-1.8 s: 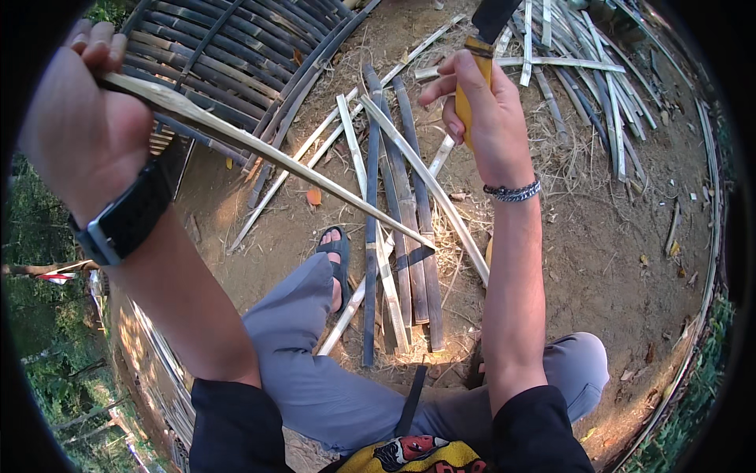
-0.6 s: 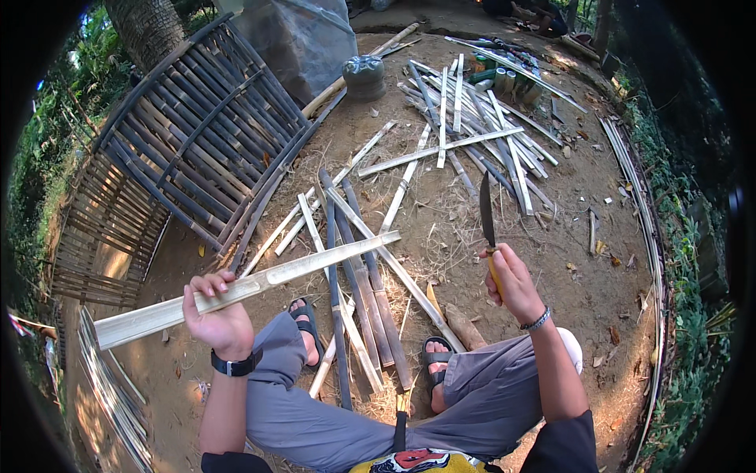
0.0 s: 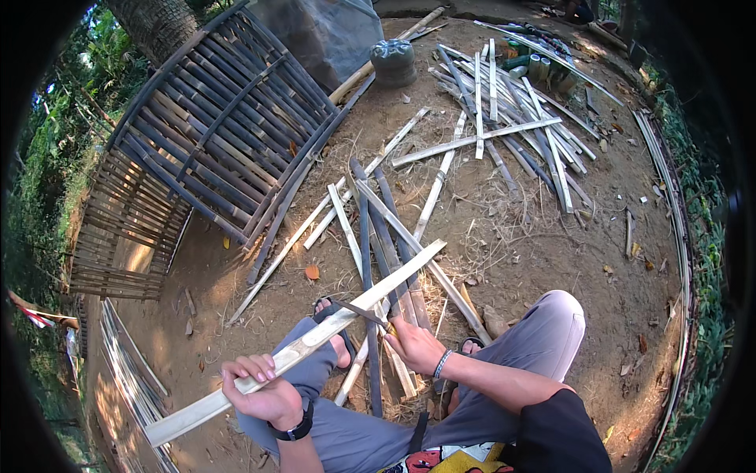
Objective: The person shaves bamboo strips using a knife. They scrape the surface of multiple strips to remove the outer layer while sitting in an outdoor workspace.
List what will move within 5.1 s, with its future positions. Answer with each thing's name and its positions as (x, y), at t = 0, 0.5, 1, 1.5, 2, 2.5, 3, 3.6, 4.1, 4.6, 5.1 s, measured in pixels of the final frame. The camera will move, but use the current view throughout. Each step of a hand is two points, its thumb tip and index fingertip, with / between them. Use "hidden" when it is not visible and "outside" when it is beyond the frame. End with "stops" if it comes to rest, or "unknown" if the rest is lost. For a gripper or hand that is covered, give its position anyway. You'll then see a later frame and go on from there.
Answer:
pale bamboo strip: (301, 348) (312, 348) (316, 349) (325, 341) (325, 339) (331, 336) (327, 338) stops
knife with yellow handle: (378, 320) (397, 304) (388, 314) (399, 308) (384, 323) (410, 301) (378, 324) (380, 320) (387, 313) (398, 305) (397, 305)
left hand: (221, 369)/(242, 376) (224, 378)/(245, 391) (218, 386)/(239, 397) stops
right hand: (389, 334)/(401, 328) (409, 320)/(419, 318) (396, 332)/(406, 328) (407, 318)/(416, 317) (390, 333)/(400, 330) (409, 313)/(419, 313) (393, 326)/(404, 324) (393, 325)/(404, 322) (394, 327)/(403, 322) (400, 322)/(410, 319) (401, 324)/(410, 321)

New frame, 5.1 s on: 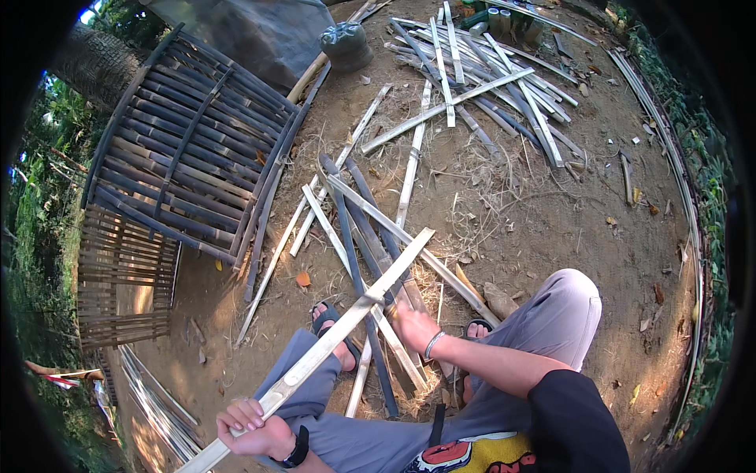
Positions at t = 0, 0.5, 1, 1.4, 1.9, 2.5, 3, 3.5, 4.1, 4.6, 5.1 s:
pale bamboo strip: (311, 359) (312, 358) (316, 355) (313, 356) (316, 355) (316, 355) (313, 354) (323, 344) stops
knife with yellow handle: (387, 304) (376, 318) (408, 293) (384, 307) (408, 284) (411, 280) (390, 299) (416, 273) (409, 288) (390, 299) (406, 284)
right hand: (395, 323)/(404, 317) (394, 324)/(401, 319) (409, 308)/(417, 305) (401, 320)/(405, 317) (413, 300)/(418, 297) (417, 295)/(420, 292) (411, 297)/(415, 293) (418, 291)/(425, 285) (413, 301)/(417, 298) (408, 301)/(413, 298) (413, 295)/(419, 288)

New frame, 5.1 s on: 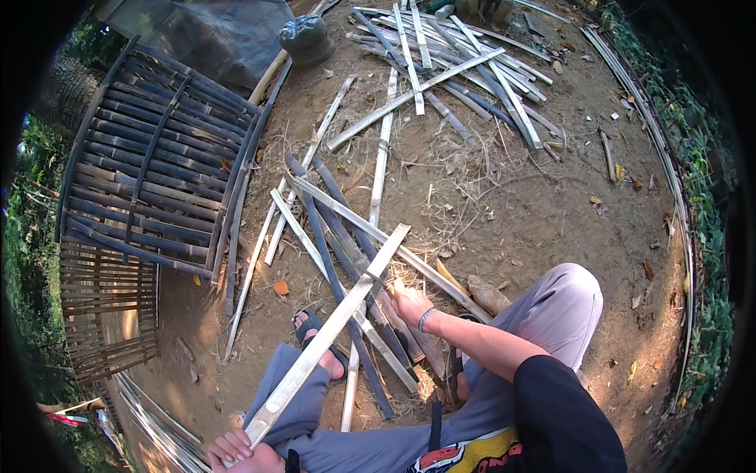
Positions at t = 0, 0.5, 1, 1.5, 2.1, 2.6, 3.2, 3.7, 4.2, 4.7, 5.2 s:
pale bamboo strip: (307, 361) (308, 359) (307, 358) (308, 357) (311, 353) (295, 391) (278, 405) (281, 395) (279, 398) stops
knife with yellow handle: (387, 285) (395, 270) (394, 268) (393, 271) (410, 258) (393, 289) (378, 318) (397, 288) (393, 288) (396, 281) (390, 292)
left hand: (209, 450)/(229, 463) (207, 452)/(228, 462) (205, 453)/(227, 463) (206, 454)/(227, 463) (203, 454)/(225, 462) outside outside outside stops
right hand: (395, 296)/(402, 288) (404, 282)/(409, 276) (409, 276)/(413, 269) (409, 276)/(413, 270) (420, 271)/(425, 266) (398, 305)/(406, 299) (382, 331)/(393, 325) (390, 305)/(399, 303) (389, 300)/(400, 296) (396, 295)/(404, 288) (399, 301)/(408, 295)

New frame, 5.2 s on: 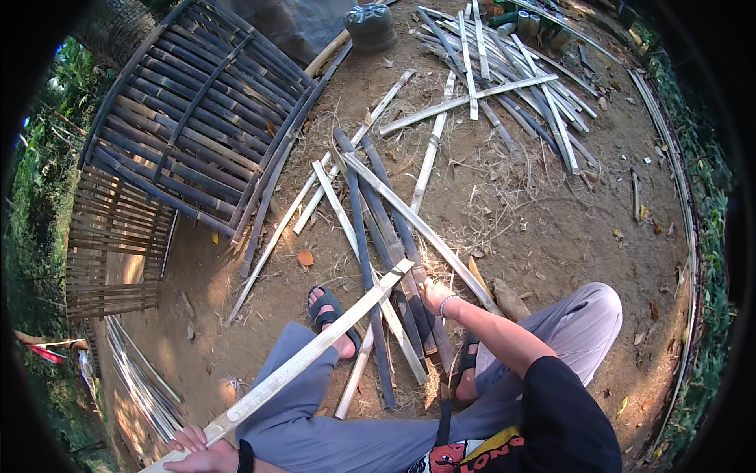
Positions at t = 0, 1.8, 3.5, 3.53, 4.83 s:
pale bamboo strip: (292, 368) (287, 367) (259, 438) (255, 437) (261, 393)
knife with yellow handle: (417, 281) (420, 272) (403, 251) (403, 251) (380, 323)
left hand: (162, 459)/(179, 443) (163, 460)/(179, 444) outside/(195, 451) outside/(193, 446) (187, 446)/(204, 439)
right hand: (424, 291)/(433, 288) (429, 291)/(433, 283) (397, 266)/(413, 269) (399, 266)/(415, 267) (382, 329)/(395, 324)

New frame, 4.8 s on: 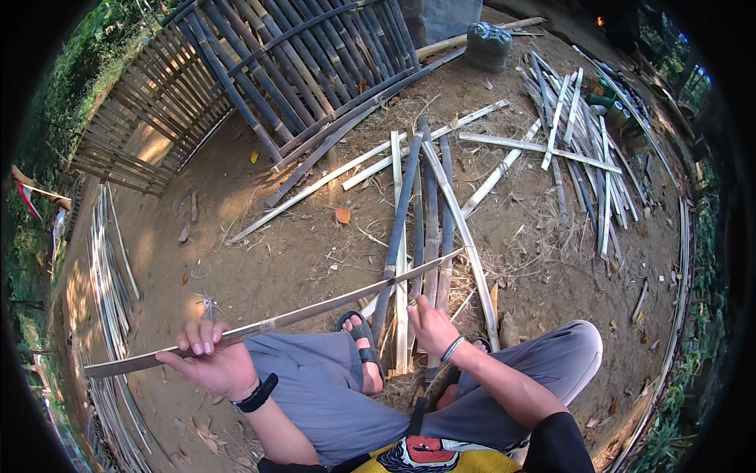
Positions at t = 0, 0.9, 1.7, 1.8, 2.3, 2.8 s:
pale bamboo strip: (281, 320) (338, 357) (344, 343) (341, 343) (351, 347) (364, 343)
knife with yellow handle: (410, 303) (378, 345) (391, 318) (400, 299) (390, 326) (399, 342)
left hand: (158, 350)/(187, 349) (290, 461)/(313, 421) (283, 461)/(307, 420) (278, 460)/(305, 421) outside/(290, 446) (248, 459)/(286, 437)
right hand: (411, 308)/(422, 309) (384, 360)/(397, 355) (394, 326)/(407, 322) (400, 310)/(413, 310) (390, 346)/(410, 334) (412, 365)/(416, 341)

